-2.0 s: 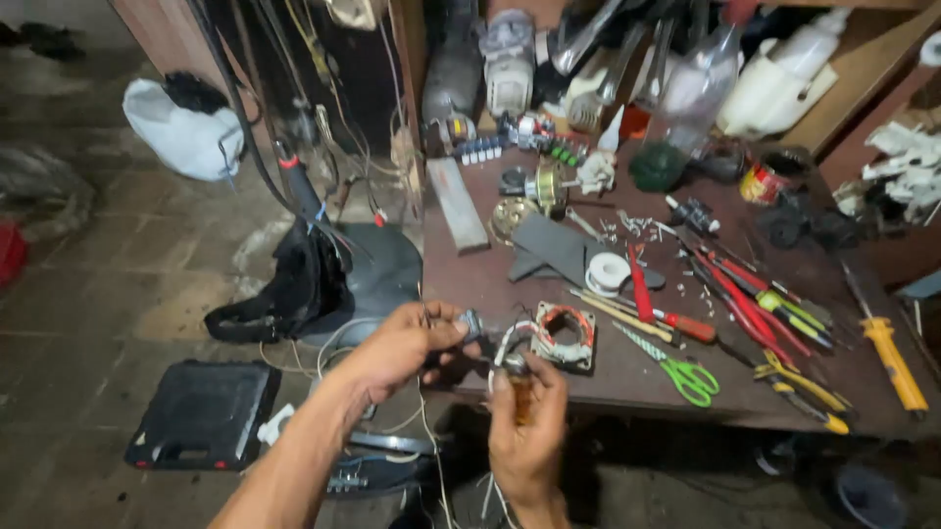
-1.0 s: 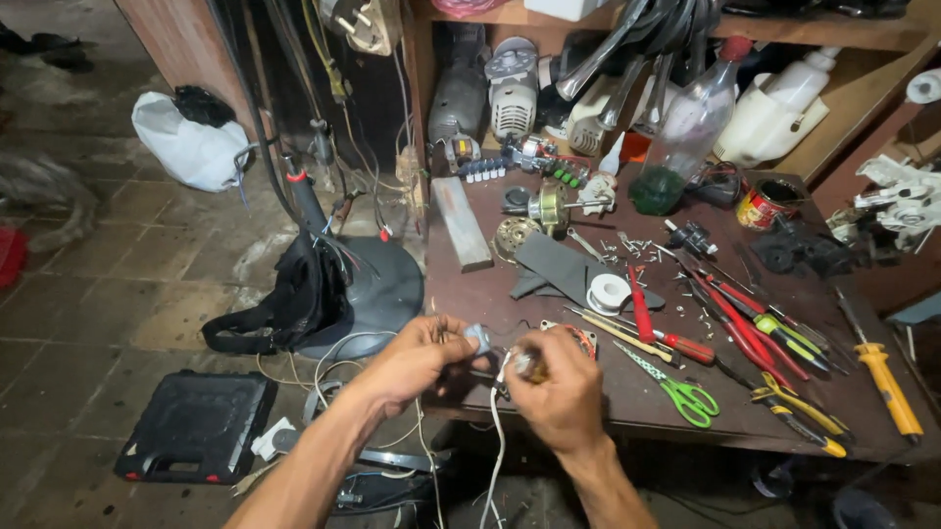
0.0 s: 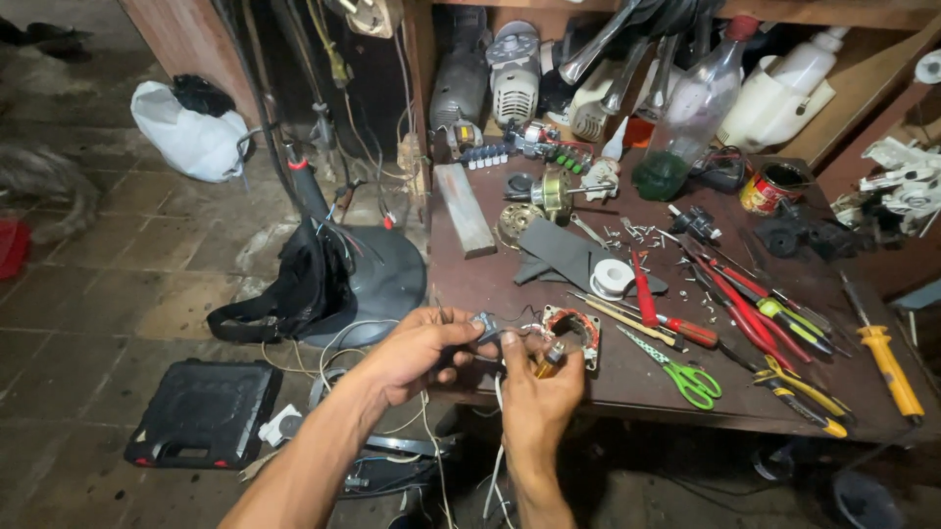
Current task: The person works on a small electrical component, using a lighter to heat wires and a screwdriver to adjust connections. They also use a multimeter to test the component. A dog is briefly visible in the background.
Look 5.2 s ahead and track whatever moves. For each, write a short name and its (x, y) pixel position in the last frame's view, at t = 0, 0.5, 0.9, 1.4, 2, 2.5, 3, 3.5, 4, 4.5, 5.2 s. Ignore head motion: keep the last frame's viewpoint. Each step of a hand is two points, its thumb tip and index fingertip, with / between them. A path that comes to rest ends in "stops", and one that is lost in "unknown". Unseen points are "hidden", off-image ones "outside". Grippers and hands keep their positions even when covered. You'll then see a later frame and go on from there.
amber lighter: (550, 360) (571, 362) (555, 389) (533, 355) (544, 362) (532, 321) (535, 335) (543, 338) (552, 340) (575, 365) (566, 352)
small gray and black wired component: (484, 326) (482, 308) (482, 314) (479, 317) (499, 314) (493, 313) (502, 324) (496, 327) (503, 342) (508, 356) (496, 337)
left hand: (485, 329)/(482, 336) (482, 316)/(485, 306) (481, 320)/(474, 311) (483, 321)/(473, 318) (488, 319)/(482, 317) (478, 293)/(489, 307) (449, 350)/(475, 298) (505, 357)/(488, 305) (495, 320)/(500, 319) (507, 338)/(510, 318) (515, 367)/(511, 320)
right hand: (511, 337)/(536, 339) (512, 365)/(551, 374) (526, 380)/(520, 374) (504, 341)/(518, 326) (515, 349)/(515, 331) (494, 316)/(510, 298) (513, 335)/(509, 317) (501, 329)/(510, 316) (513, 340)/(510, 329) (530, 356)/(548, 360) (525, 340)/(540, 352)

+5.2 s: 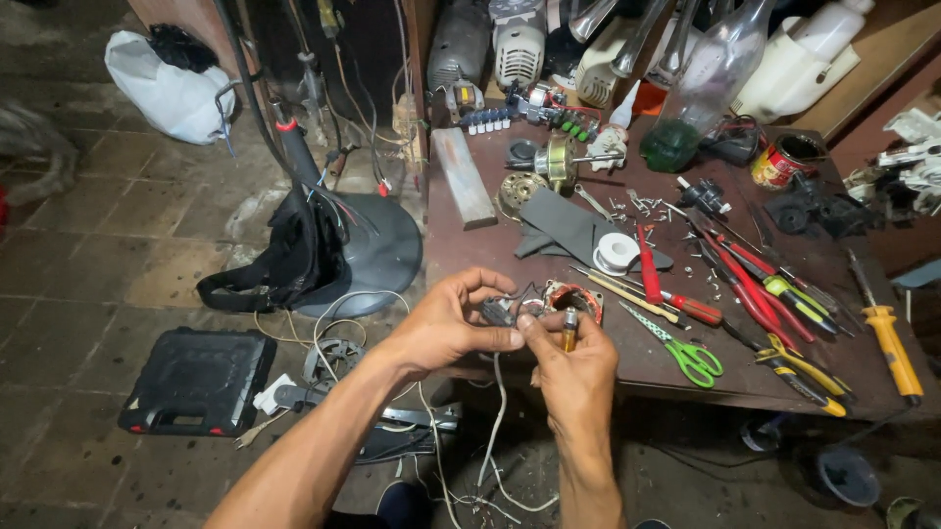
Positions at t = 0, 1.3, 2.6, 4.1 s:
amber lighter: (569, 329) (546, 341) (578, 298) (555, 337)
left hand: (516, 344)/(512, 295) (514, 329)/(509, 293) (522, 306)/(501, 276) (524, 313)/(507, 276)
right hand: (526, 317)/(541, 329) (550, 330)/(527, 318) (546, 299)/(548, 278) (566, 313)/(535, 310)

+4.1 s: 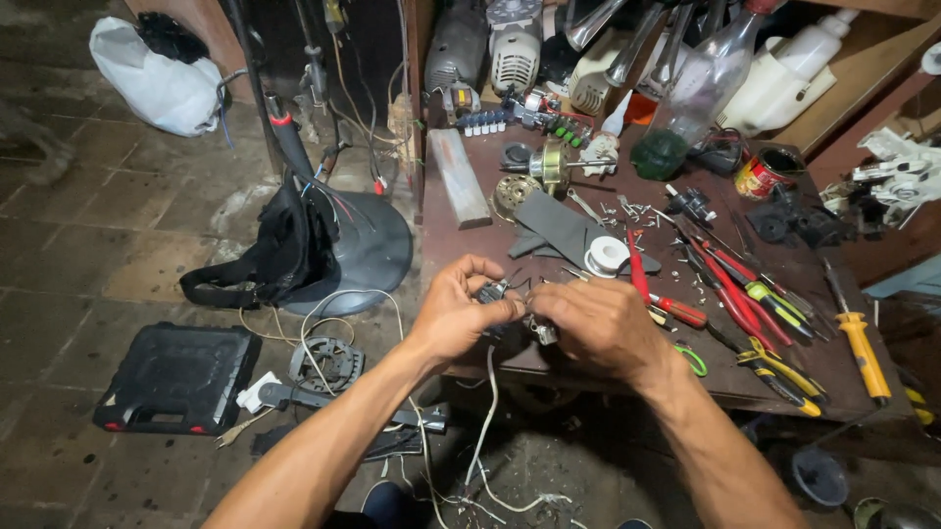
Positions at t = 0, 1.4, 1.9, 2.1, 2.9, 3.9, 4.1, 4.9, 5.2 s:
amber lighter: (547, 334) (571, 275) (574, 266) (575, 264) (557, 323) (561, 319) (560, 311) (559, 277) (560, 277)
small gray and black wired component: (493, 298) (500, 290) (503, 291) (503, 290) (506, 316) (505, 315) (506, 316) (497, 283) (507, 311)
left hand: (516, 310)/(500, 274) (526, 305)/(503, 274) (530, 306)/(505, 275) (532, 304)/(504, 273) (528, 302)/(504, 278) (527, 297)/(497, 273) (524, 302)/(500, 280) (521, 294)/(490, 264) (526, 292)/(494, 268)
right hand: (558, 310)/(528, 307) (531, 304)/(538, 274) (544, 294)/(551, 273) (545, 294)/(550, 271) (554, 316)/(539, 300) (541, 318)/(542, 289) (545, 293)/(537, 293) (541, 296)/(546, 298) (551, 300)/(540, 290)

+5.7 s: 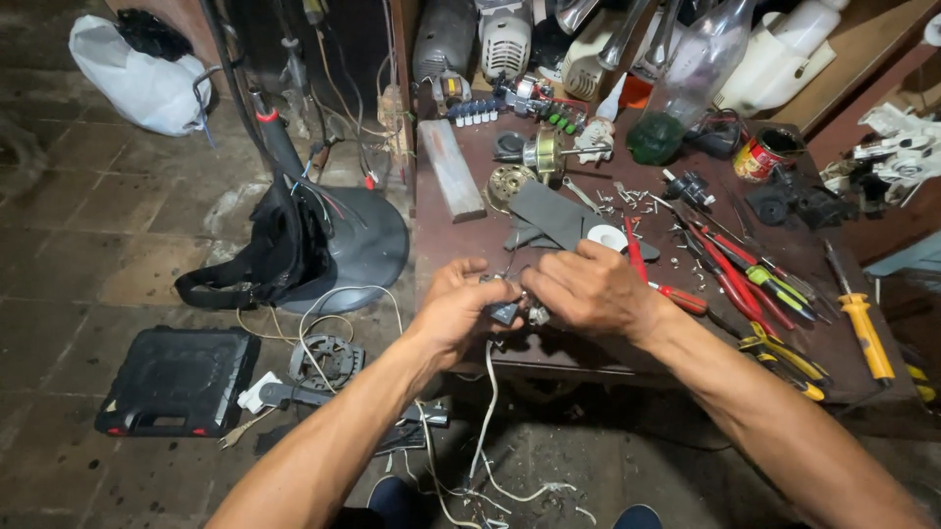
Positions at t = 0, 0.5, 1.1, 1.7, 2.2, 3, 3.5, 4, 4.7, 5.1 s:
amber lighter: (557, 271) (559, 272) (580, 257) (596, 272) (553, 245) (547, 249) (544, 259) stops
small gray and black wired component: (501, 307) (487, 275) (494, 282) (498, 293) (480, 282) (479, 256) (487, 258) stops
left hand: (520, 292)/(492, 270) (514, 283)/(489, 251) (521, 306)/(509, 258) (519, 290)/(518, 275) (503, 275)/(506, 267) (504, 256)/(510, 244) stops
right hand: (529, 283)/(531, 277) (531, 286)/(529, 272) (541, 272)/(536, 256) (561, 277)/(555, 257) (530, 281)/(520, 245) (557, 246)/(537, 237) (552, 248)/(541, 246) (544, 260)/(537, 256) stops

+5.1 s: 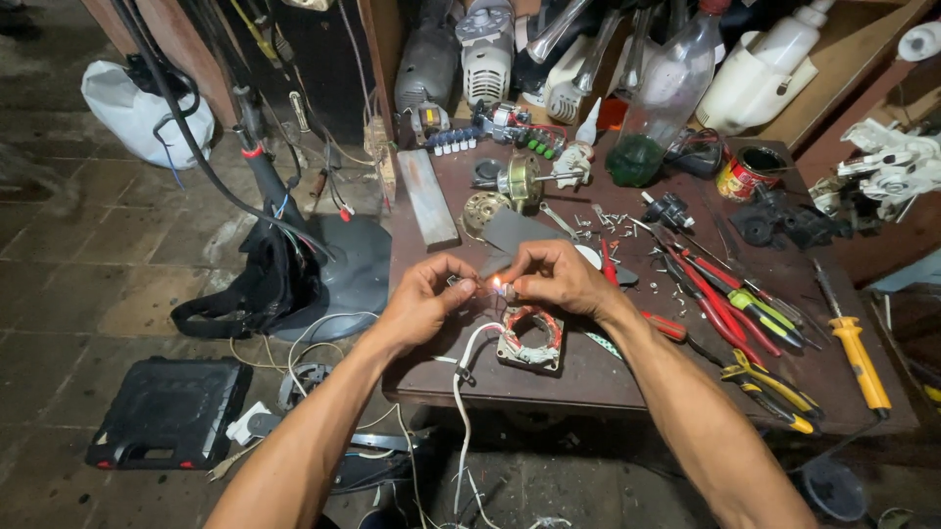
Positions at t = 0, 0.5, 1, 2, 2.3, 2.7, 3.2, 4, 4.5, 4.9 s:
amber lighter: (506, 291) (504, 289) (504, 287) (505, 287) (505, 276) (537, 261) (521, 278) (610, 305) (531, 272) (510, 282)
left hand: (474, 285)/(476, 276) (475, 284)/(476, 277) (475, 283)/(475, 277) (475, 279)/(476, 274) (474, 282)/(474, 272) (478, 296)/(474, 272) (479, 300)/(471, 277) stops
right hand: (514, 286)/(505, 280) (510, 287)/(504, 280) (510, 286)/(505, 280) (510, 287)/(507, 282) (512, 274)/(505, 268) (521, 292)/(522, 287) (511, 305)/(511, 301) (609, 344)/(605, 341) (512, 306)/(523, 293) (506, 305)/(523, 294)

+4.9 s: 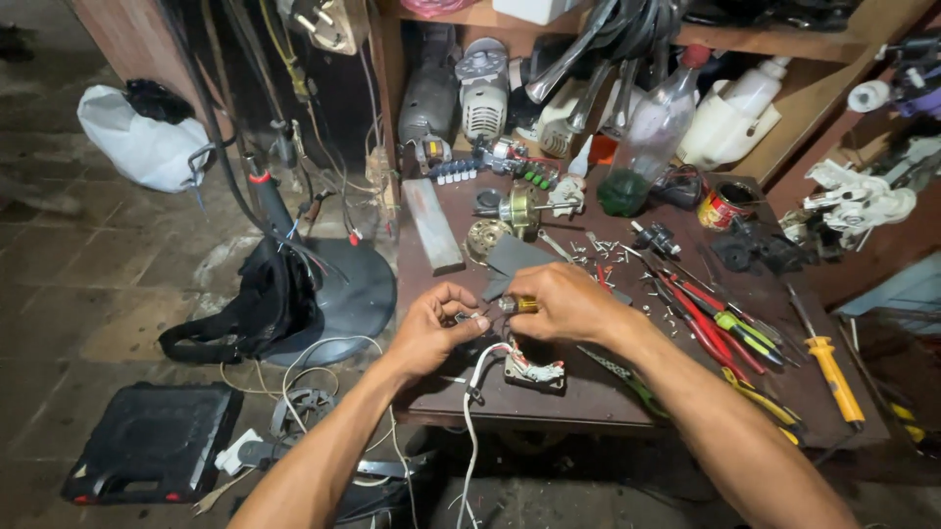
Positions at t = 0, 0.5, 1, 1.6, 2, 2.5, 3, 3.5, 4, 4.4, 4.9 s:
amber lighter: (518, 304) (537, 283) (524, 292) (517, 289) (541, 274) (606, 308) (610, 307) (621, 310) (631, 313) (640, 315) (640, 315)
small gray and black wired component: (462, 320) (462, 325) (464, 322) (464, 329) (463, 329) (461, 345) (471, 342) (484, 327) (480, 333) (478, 337) (466, 346)
right hand: (514, 327)/(530, 316) (524, 304)/(526, 304) (508, 329)/(499, 295) (501, 324)/(503, 305) (512, 311)/(522, 294) (586, 339)/(594, 328) (602, 325)/(603, 300) (609, 290)/(613, 271) (640, 281)/(638, 264) (737, 295)/(708, 292) (671, 344)/(669, 337)

